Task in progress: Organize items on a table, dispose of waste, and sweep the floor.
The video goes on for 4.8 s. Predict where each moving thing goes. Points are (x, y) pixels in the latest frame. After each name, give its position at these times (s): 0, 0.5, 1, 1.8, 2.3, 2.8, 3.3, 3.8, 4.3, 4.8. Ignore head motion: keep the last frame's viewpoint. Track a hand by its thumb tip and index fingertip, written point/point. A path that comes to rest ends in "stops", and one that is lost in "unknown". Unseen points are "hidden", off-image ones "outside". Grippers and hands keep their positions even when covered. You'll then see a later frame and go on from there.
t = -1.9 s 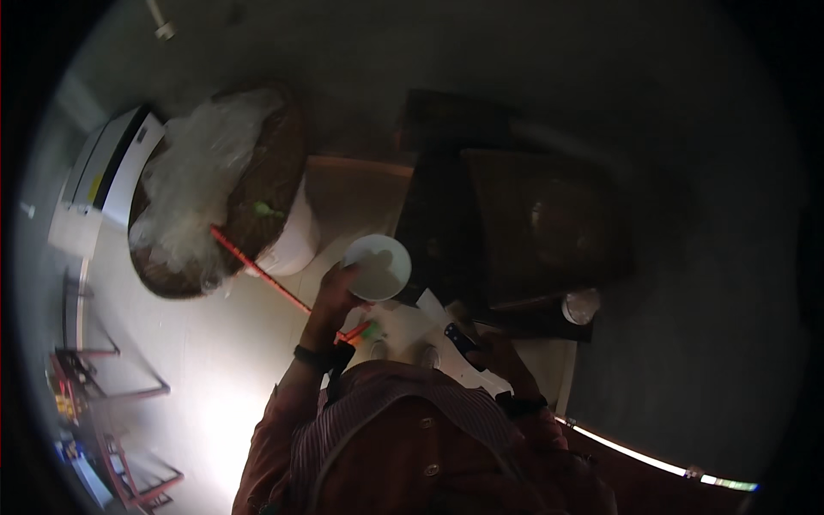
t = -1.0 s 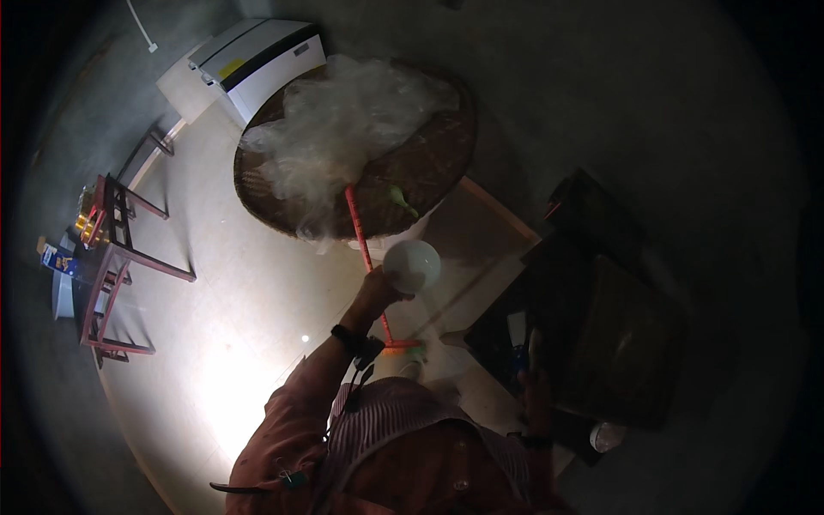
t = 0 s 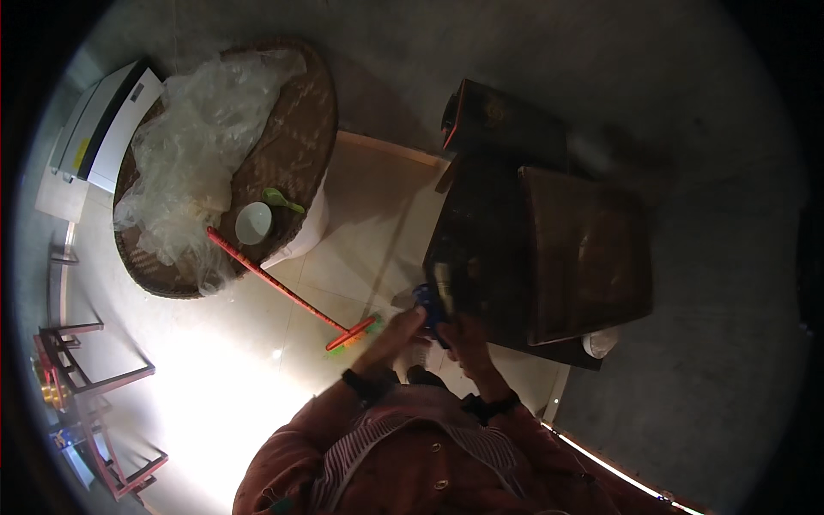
blue-handled scraper: (430, 309) (327, 300) (300, 318) (329, 333) (297, 353) (216, 322) (221, 292) (265, 290) (217, 286) (206, 285)
small paint brush: (444, 283) (479, 214) (433, 286) (331, 306) (283, 339) (209, 306) (217, 268) (258, 257) (211, 269) (205, 261)
left hand: (421, 308)/(435, 311) (342, 322)/(343, 327) (308, 343)/(310, 346) (354, 355)/(344, 336) (292, 387)/(288, 373) (206, 424)/(206, 414) (186, 409)/(185, 398) (154, 337)/(157, 325) (142, 291)/(148, 283) (146, 285)/(153, 278)
right hand: (439, 325)/(440, 319) (480, 223)/(483, 216) (451, 296)/(449, 294) (348, 326)/(358, 321) (306, 360)/(310, 344) (228, 328)/(228, 312) (221, 296)/(226, 273) (268, 284)/(277, 276) (230, 293)/(242, 276) (220, 276)/(229, 276)

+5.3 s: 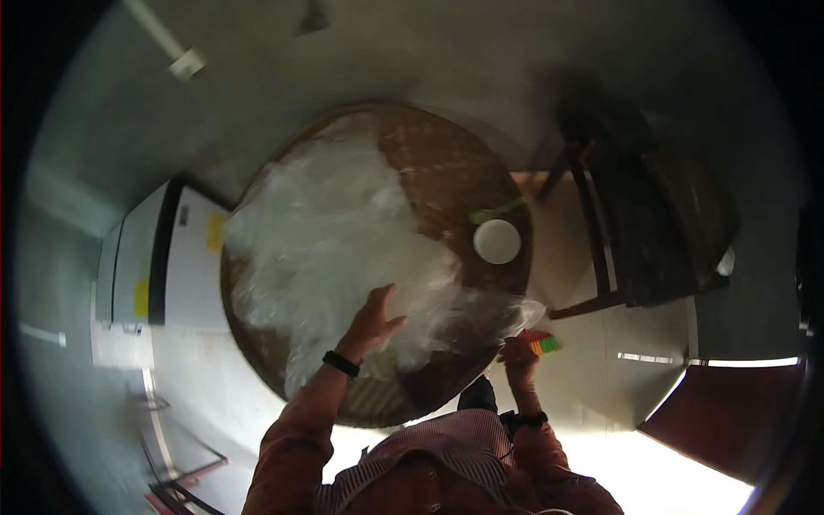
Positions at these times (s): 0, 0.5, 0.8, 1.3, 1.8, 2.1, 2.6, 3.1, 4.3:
blue-handled scraper: (415, 378) (398, 382) stops
red broom with green and orange bristles: (536, 340) (536, 340) (528, 239) (524, 244) (535, 249) (607, 218) (748, 377) (680, 420) (666, 128)
left hand: (401, 316)/(390, 282) (387, 327)/(391, 315) unknown
right hand: (505, 343)/(504, 338) (527, 359)/(525, 364) (503, 328)/(509, 325) (508, 330)/(510, 328) (533, 386)/(535, 385) (548, 353)/(550, 356) (597, 359)/(599, 353) (594, 345)/(587, 345) (584, 309)/(581, 296)

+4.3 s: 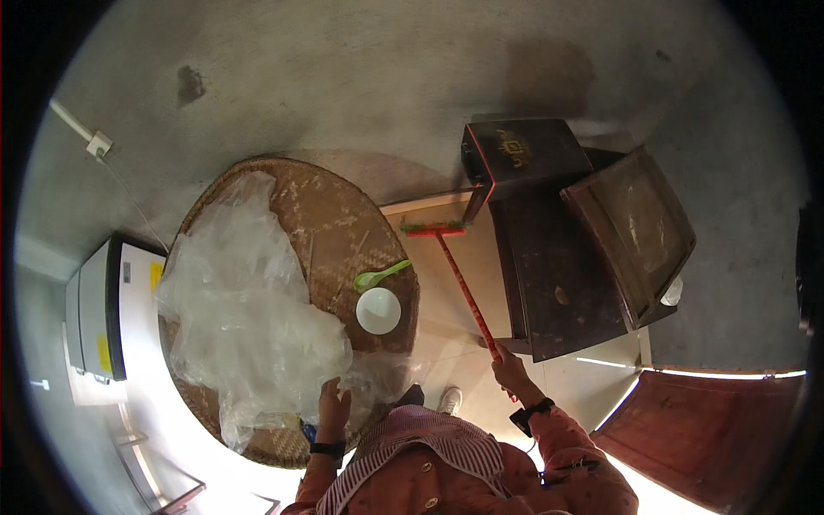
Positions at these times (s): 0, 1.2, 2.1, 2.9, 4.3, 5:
red broom with green and orange bristles: (470, 303) (454, 313) (535, 499) (501, 332) (562, 428) (581, 479)
left hand: (347, 391)/(338, 377) (358, 394)/(351, 377) (421, 448)/(417, 432) (390, 429)/(389, 411) (487, 455)/(492, 439) (557, 402)/(566, 386)
right hand: (493, 361)/(494, 345) (466, 368)/(472, 353) outside (495, 362)/(492, 358) (549, 475)/(554, 465) outside

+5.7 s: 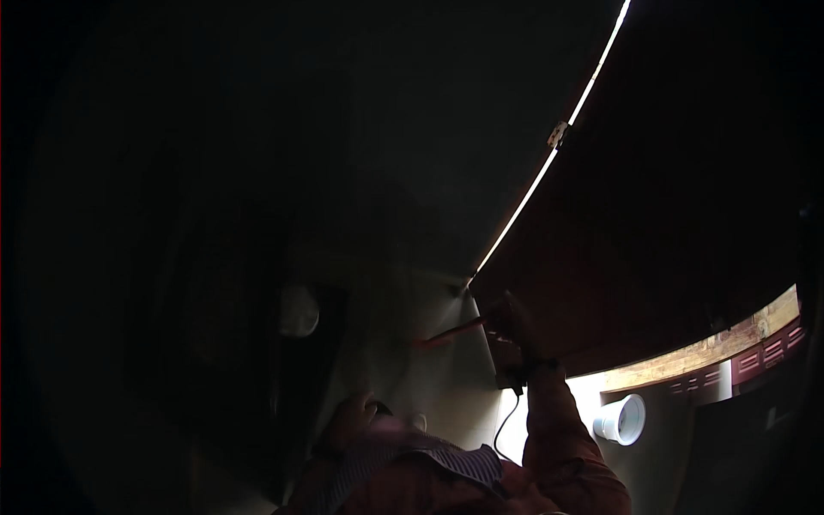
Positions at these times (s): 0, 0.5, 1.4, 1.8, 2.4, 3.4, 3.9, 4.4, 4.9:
red broom with green and orange bristles: (461, 327) (482, 258) (470, 246) stops
bowl holding a white plastic bag: (297, 312) (297, 312) (297, 312) (295, 313) (300, 315) (322, 325) (288, 313) (254, 363) (215, 470)
left hand: (375, 406)/(370, 394) (376, 339)/(375, 325) (289, 347)/(289, 350) (291, 332)/(296, 333) (289, 331)/(291, 329) (312, 332)/(312, 333) (286, 331)/(270, 327) (259, 384)/(255, 374) (229, 482)/(221, 462)
right hand: (506, 295)/(492, 308) (529, 202)/(519, 208) (499, 319)/(506, 326) (501, 338)/(502, 340) (316, 299)/(321, 304) (345, 313)/(343, 313) (305, 289)/(298, 289) (261, 328)/(258, 325) (212, 431)/(210, 431)

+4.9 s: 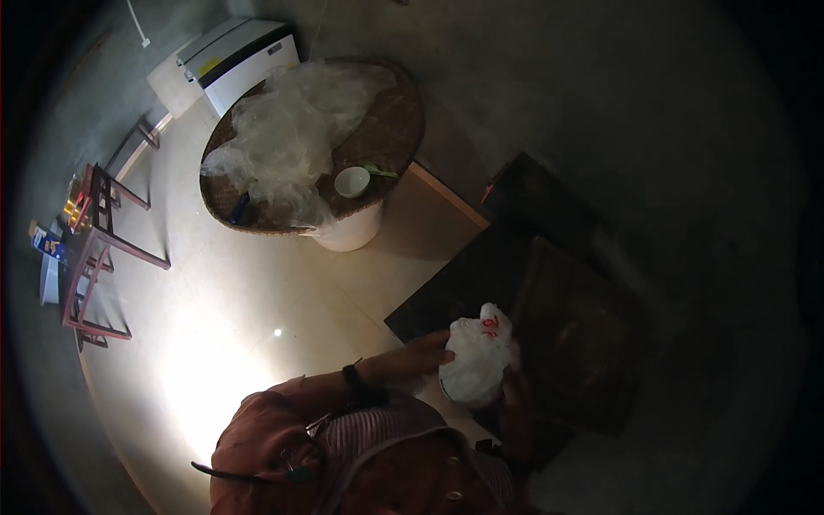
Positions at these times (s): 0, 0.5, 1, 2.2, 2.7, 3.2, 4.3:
bowl holding a white plastic bag: (478, 359) (420, 289) (364, 183) (346, 135) (340, 133) (344, 135) (347, 129)
left hand: (455, 353)/(471, 333) (390, 280)/(407, 281) (336, 200)/(344, 200) (340, 146)/(347, 152) (329, 144)/(338, 153) (328, 144)/(337, 154) (309, 143)/(318, 153)
right hand: (512, 367)/(507, 345) (453, 299)/(449, 286) (378, 191)/(376, 191) (365, 137)/(370, 140) (355, 145)/(359, 141) (486, 214)/(479, 211) (519, 206)/(511, 213)

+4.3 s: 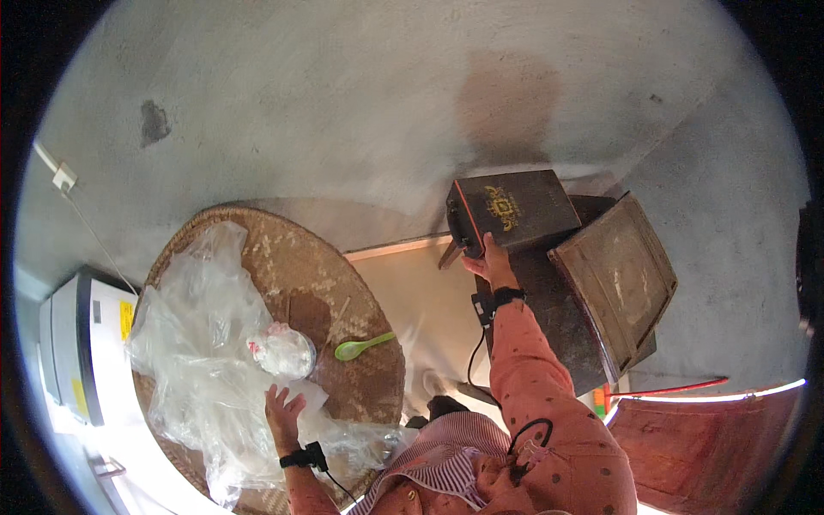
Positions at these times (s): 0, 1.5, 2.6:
left hand: (264, 395)/(272, 384) (303, 394)/(314, 395) outside
right hand: (485, 232)/(476, 240) (490, 341)/(491, 349) outside

